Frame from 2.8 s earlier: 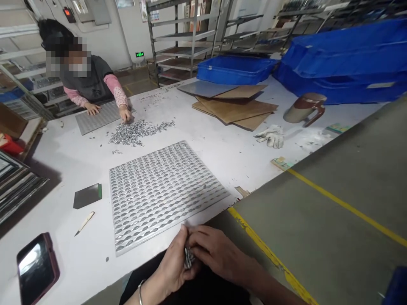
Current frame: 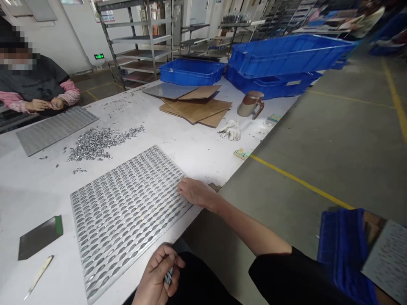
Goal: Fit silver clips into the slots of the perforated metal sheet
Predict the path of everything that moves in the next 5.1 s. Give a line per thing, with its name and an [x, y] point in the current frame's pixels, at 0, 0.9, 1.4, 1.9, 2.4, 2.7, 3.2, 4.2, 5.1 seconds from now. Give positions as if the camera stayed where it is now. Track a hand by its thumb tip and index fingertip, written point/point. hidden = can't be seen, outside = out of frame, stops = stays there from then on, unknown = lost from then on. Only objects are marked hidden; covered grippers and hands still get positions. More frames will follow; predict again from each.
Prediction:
handful of small silver clips: [169, 276] [174, 273] [170, 254] [174, 272] [171, 276] [176, 281] [171, 278] [176, 276] [173, 275]
left hand: [174, 251]/[175, 261] [170, 243]/[175, 235] [181, 245]/[180, 258] [179, 252]/[181, 253] [166, 244]/[180, 249] [162, 245]/[182, 246] [175, 251]/[174, 261] [182, 257]/[183, 256] [181, 252]/[181, 260]
right hand: [179, 190]/[183, 195] [179, 263]/[178, 266] [185, 248]/[185, 251] [188, 195]/[186, 199] [182, 214]/[181, 216] [180, 268]/[175, 277] [181, 247]/[181, 254] [189, 199]/[188, 202] [185, 194]/[185, 198]

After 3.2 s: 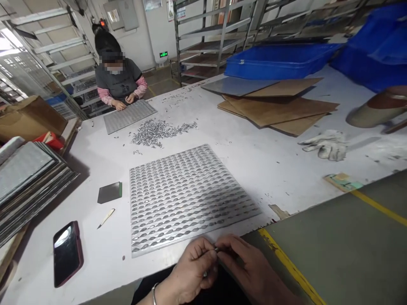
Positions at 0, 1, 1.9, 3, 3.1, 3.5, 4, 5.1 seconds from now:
handful of small silver clips: [206, 272] [210, 273] [207, 270] [205, 252] [204, 249] [203, 254] [200, 255] [176, 265]
left hand: [215, 250]/[211, 259] [221, 260]/[220, 259] [221, 255]/[217, 262] [219, 249]/[212, 255] [217, 246]/[211, 253] [215, 244]/[212, 249] [213, 244]/[210, 250] [184, 243]/[183, 252]
right hand: [221, 250]/[219, 256] [237, 206]/[235, 210] [232, 200]/[231, 203] [224, 250]/[222, 255] [224, 250]/[222, 253] [257, 208]/[252, 211] [238, 198]/[237, 201] [183, 176]/[180, 179]

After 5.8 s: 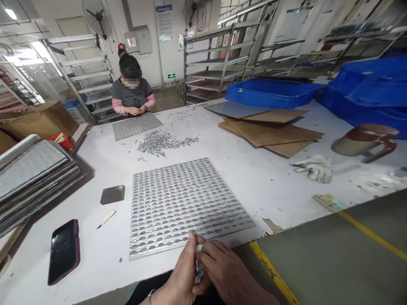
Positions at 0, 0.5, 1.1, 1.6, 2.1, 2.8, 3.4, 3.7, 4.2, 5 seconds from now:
handful of small silver clips: [198, 271] [214, 263] [221, 272] [208, 271] [202, 272] [200, 271] [210, 251] [224, 262] [221, 263] [217, 266]
left hand: [190, 232]/[206, 247] [222, 243]/[219, 259] [228, 266]/[225, 260] [216, 251]/[217, 265] [214, 249]/[215, 263] [209, 248]/[210, 258] [226, 250]/[223, 255] [229, 253]/[230, 249] [221, 248]/[226, 249] [225, 250]/[225, 264]
right hand: [203, 264]/[196, 264] [226, 250]/[224, 254] [263, 235]/[258, 236] [247, 206]/[246, 210] [242, 193]/[236, 194] [219, 178]/[216, 182] [227, 254]/[226, 257] [252, 223]/[250, 226] [253, 212]/[253, 209] [228, 258]/[226, 263]

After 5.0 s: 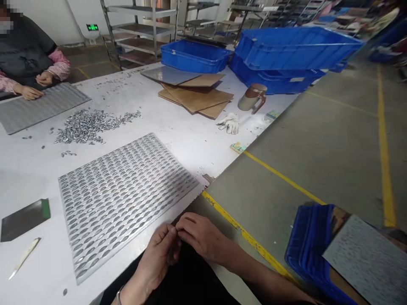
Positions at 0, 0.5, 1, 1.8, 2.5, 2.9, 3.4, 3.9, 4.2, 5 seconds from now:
handful of small silver clips: [171, 244] [169, 247] [165, 251] [169, 250] [165, 250] [171, 250] [170, 250] [163, 241] [162, 253] [160, 247]
left hand: [175, 227]/[177, 238] [173, 228]/[173, 235] [173, 228]/[173, 235] [174, 232]/[174, 238] [168, 230]/[171, 236] [167, 224]/[179, 223] [171, 228]/[174, 236] [171, 231]/[174, 235] [166, 233]/[170, 235] [148, 225]/[168, 220]
right hand: [179, 231]/[178, 235] [185, 185]/[183, 187] [186, 183]/[184, 184] [183, 188]/[184, 190] [177, 191]/[180, 194] [174, 248]/[175, 246] [175, 233]/[173, 236] [177, 219]/[177, 224] [178, 197]/[178, 200] [171, 245]/[166, 245]

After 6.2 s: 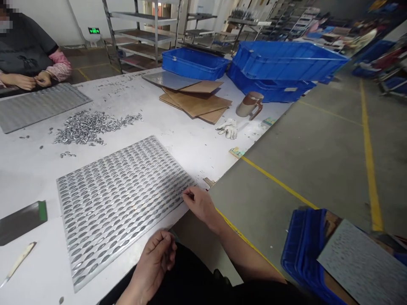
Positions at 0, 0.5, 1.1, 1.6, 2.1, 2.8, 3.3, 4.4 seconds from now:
left hand: [170, 235]/[172, 242] [154, 230]/[172, 221] [172, 234]/[182, 237] [173, 236]/[181, 241] [169, 231]/[179, 236] [162, 227]/[176, 225] [179, 234]/[181, 235] [173, 231]/[177, 237]
right hand: [185, 195]/[184, 197] [177, 245]/[172, 248] [190, 193]/[189, 195] [187, 192]/[185, 194] [182, 196]/[183, 201] [179, 251]/[177, 256] [191, 210]/[189, 212] [192, 180]/[192, 183]

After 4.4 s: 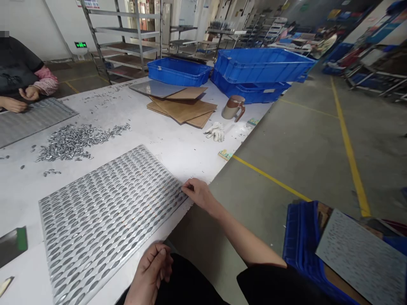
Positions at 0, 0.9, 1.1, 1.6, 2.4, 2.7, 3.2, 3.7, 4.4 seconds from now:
left hand: [165, 247]/[170, 253] [165, 247]/[169, 254] [163, 248]/[167, 256] [138, 264]/[146, 270] [70, 289]/[70, 271] [149, 240]/[123, 214] [152, 226]/[128, 208] [129, 222]/[104, 205] [87, 205]/[69, 197]
right hand: [184, 188]/[184, 191] [180, 190]/[183, 191] [180, 191]/[184, 192] [180, 175]/[179, 174] [153, 201]/[151, 179] [133, 223]/[125, 201] [131, 224]/[123, 204] [124, 202]/[119, 183] [129, 173]/[130, 161]

